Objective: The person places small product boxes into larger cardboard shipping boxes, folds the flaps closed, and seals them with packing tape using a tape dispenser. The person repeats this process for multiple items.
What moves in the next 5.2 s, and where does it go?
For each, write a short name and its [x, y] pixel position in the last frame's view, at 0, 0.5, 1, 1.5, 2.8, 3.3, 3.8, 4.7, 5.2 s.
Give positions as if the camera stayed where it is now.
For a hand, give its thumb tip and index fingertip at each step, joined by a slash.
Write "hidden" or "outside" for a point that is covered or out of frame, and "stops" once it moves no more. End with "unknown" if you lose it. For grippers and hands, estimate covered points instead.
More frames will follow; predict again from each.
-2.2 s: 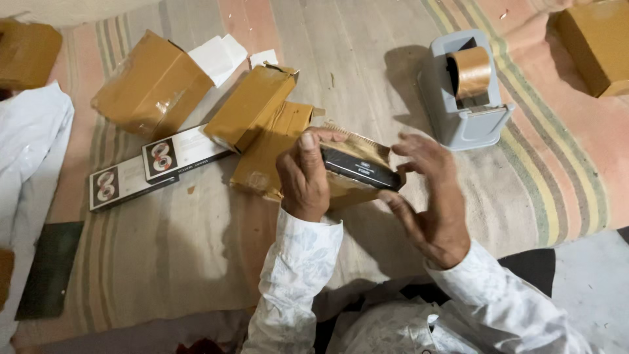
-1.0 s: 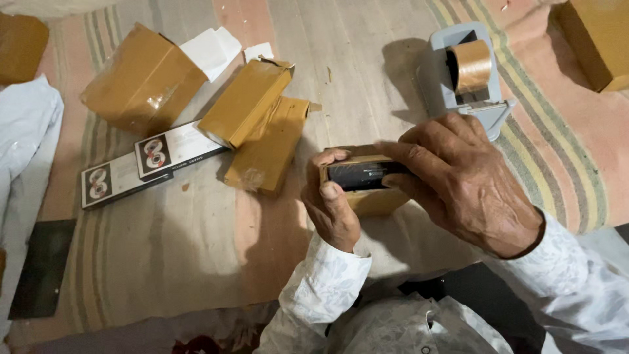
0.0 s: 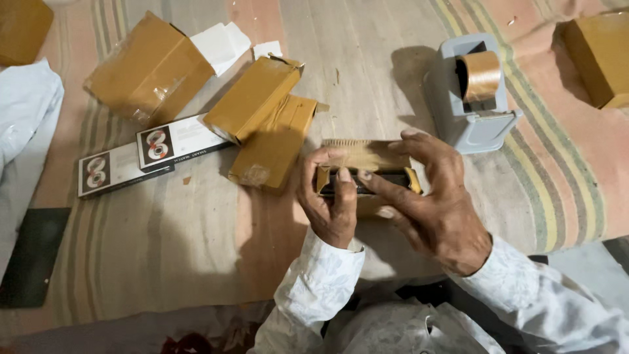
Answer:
small brown cardboard shipping box: [366, 187] [378, 184] [377, 187] [376, 186] [366, 154] [364, 156] [364, 160] [353, 176] [348, 172]
strip of clear packing tape: hidden hidden hidden hidden [469, 102] [479, 106] [486, 125] [445, 191] [395, 185]
left hand: [345, 171]/[338, 154] [358, 183]/[345, 171] [347, 173]/[359, 149] [351, 174]/[356, 161] [456, 162]/[414, 123] [455, 138]/[417, 119] [441, 142]/[417, 125] [399, 218]/[375, 169] [397, 216]/[354, 168]
right hand: [383, 212]/[372, 175] [405, 176]/[400, 162] [422, 158]/[400, 157] [408, 180]/[393, 165] [476, 96]/[486, 111] [490, 104]/[498, 117] [494, 135]/[495, 151] [456, 199]/[455, 211] [399, 199]/[394, 193]

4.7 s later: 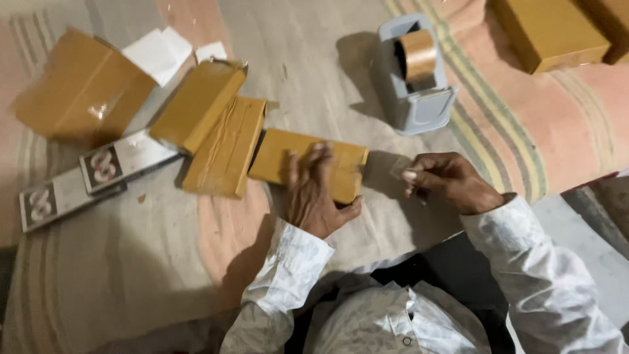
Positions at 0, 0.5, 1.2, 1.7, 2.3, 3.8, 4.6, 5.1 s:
small brown cardboard shipping box: [310, 165] [304, 162] [317, 161] [359, 128] [317, 138] [313, 143] [318, 150] [306, 166]
strip of clear packing tape: [401, 169] [353, 169] [355, 162] [365, 101] [316, 109] hidden hidden hidden
left hand: [359, 202]/[330, 155] [358, 200]/[310, 157] [337, 204]/[331, 130] [386, 173]/[298, 100] [348, 149]/[278, 108] [304, 135]/[281, 138] [304, 138]/[294, 104] [326, 156]/[282, 152]
right hand: [411, 176]/[412, 188] [358, 182]/[353, 177] [403, 171]/[400, 184] [373, 137]/[402, 73] [336, 143]/[340, 85] [318, 128]/[341, 120] [365, 111]/[352, 103] [339, 162]/[329, 158]

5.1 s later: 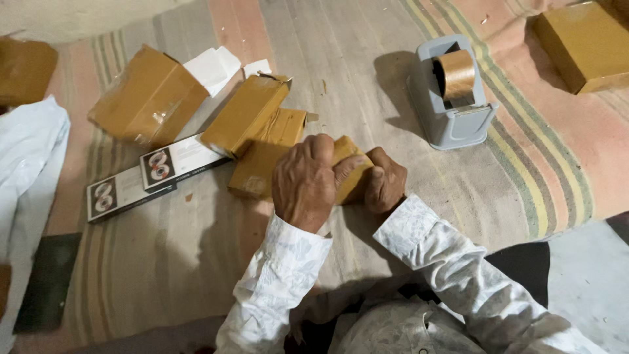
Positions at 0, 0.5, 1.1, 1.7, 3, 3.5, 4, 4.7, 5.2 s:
small brown cardboard shipping box: [346, 169] [334, 167] [351, 165] [349, 163] [350, 166] [357, 171] [363, 167] [347, 173] [351, 187]
left hand: [366, 158]/[326, 155] [299, 153]/[294, 154] [341, 157]/[321, 140] [340, 151]/[327, 143] [354, 198]/[329, 142] [351, 206]/[326, 146] [351, 193]/[334, 168] [334, 150]/[323, 155] [344, 175]/[327, 163]
right hand: [376, 166]/[365, 165] [353, 135]/[369, 127] [362, 161]/[376, 131] [351, 148]/[375, 133] [359, 183]/[363, 132] [368, 185]/[370, 134] [392, 161]/[393, 147] [361, 153]/[371, 141] [355, 172]/[370, 160]

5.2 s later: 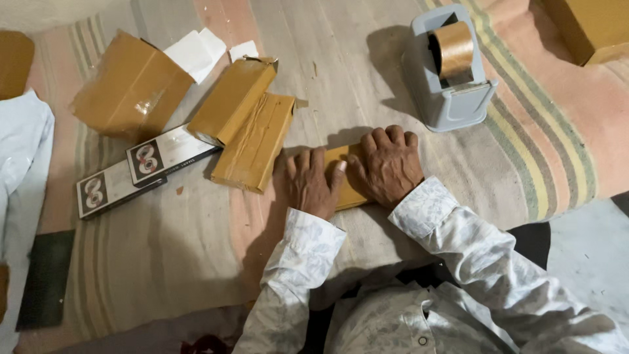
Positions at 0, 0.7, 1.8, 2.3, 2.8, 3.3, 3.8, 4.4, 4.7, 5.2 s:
small brown cardboard shipping box: [348, 177] [353, 178] [347, 158] [346, 168] [347, 149] [346, 145] [350, 151] [347, 149] [347, 151] [342, 156]
left hand: [341, 165]/[323, 153] [362, 207]/[337, 162] [354, 177]/[319, 158] [342, 174]/[333, 145] [340, 134]/[327, 130] [339, 132]/[326, 131] [336, 131]/[324, 133] [348, 134]/[323, 135] [334, 129]/[323, 132] [306, 142]/[293, 133]
right hand: [351, 161]/[367, 148] [362, 202]/[364, 155] [372, 160]/[371, 135] [347, 179]/[345, 149] [346, 139]/[365, 116] [346, 132]/[370, 117] [359, 133]/[368, 120] [357, 137]/[362, 114] [364, 137]/[363, 114] [369, 183]/[358, 123]

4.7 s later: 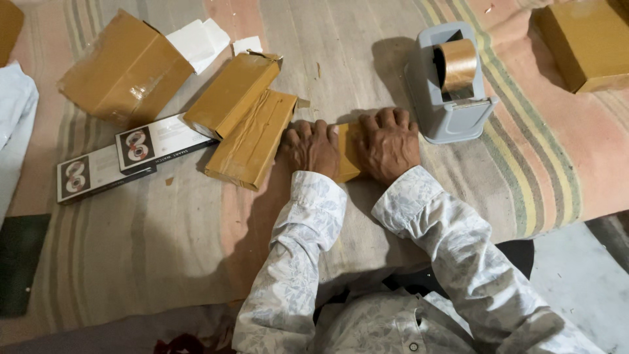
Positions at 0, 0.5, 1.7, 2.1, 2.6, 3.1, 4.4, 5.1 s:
small brown cardboard shipping box: [350, 150] [349, 157] outside stops
white and black smart watch product box: [165, 143] [165, 143] [165, 143] [158, 133] [158, 154] [325, 150] [392, 139] [392, 139]
small brown cardboard shipping box with torn flap: [232, 95] [232, 95] [232, 95] [232, 95] [232, 95] [232, 95] [359, 177] [337, 211]
left hand: [336, 127]/[323, 129] [307, 138]/[293, 128] [294, 145]/[289, 144] [188, 149]/[164, 120] [175, 177]/[148, 128] [332, 184]/[288, 130] [359, 226]/[315, 149] [363, 164]/[357, 165]
right hand: [365, 137]/[366, 114] [368, 185]/[363, 123] [487, 141]/[511, 111] [375, 195]/[374, 183] [377, 197]/[376, 184] [407, 182]/[414, 160] [424, 168]/[415, 152] [405, 177]/[390, 171]

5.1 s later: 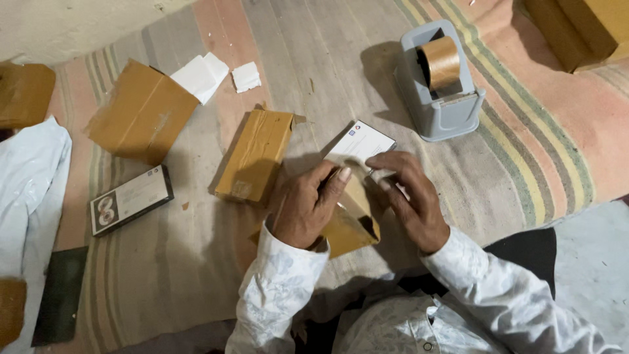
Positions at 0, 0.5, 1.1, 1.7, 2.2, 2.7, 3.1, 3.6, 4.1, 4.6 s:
white and black smart watch product box: [358, 152] [358, 152] [341, 158] [417, 124] [372, 177] [323, 166] [341, 141] [326, 147] hidden hidden
small brown cardboard shipping box with torn flap: [329, 218] [313, 214] [319, 205] [315, 197] [316, 202] [349, 163] [359, 156] [351, 161] [349, 164] [340, 157]
left hand: [340, 172]/[340, 173] [288, 164]/[301, 173] [265, 189]/[285, 181] [272, 168]/[288, 160] [297, 165]/[311, 161] [279, 143]/[305, 127] [313, 126]/[303, 102] [302, 131]/[310, 114] [302, 138]/[312, 132] [394, 170]/[311, 135]
right hand: [386, 180]/[374, 175] [371, 229]/[358, 225] [355, 156]/[369, 146] [510, 134]/[502, 126] [423, 170]/[429, 141] [373, 187]/[387, 156] [393, 125]/[397, 117] [375, 123]/[365, 120] [360, 141]/[353, 132] [413, 173]/[358, 148]

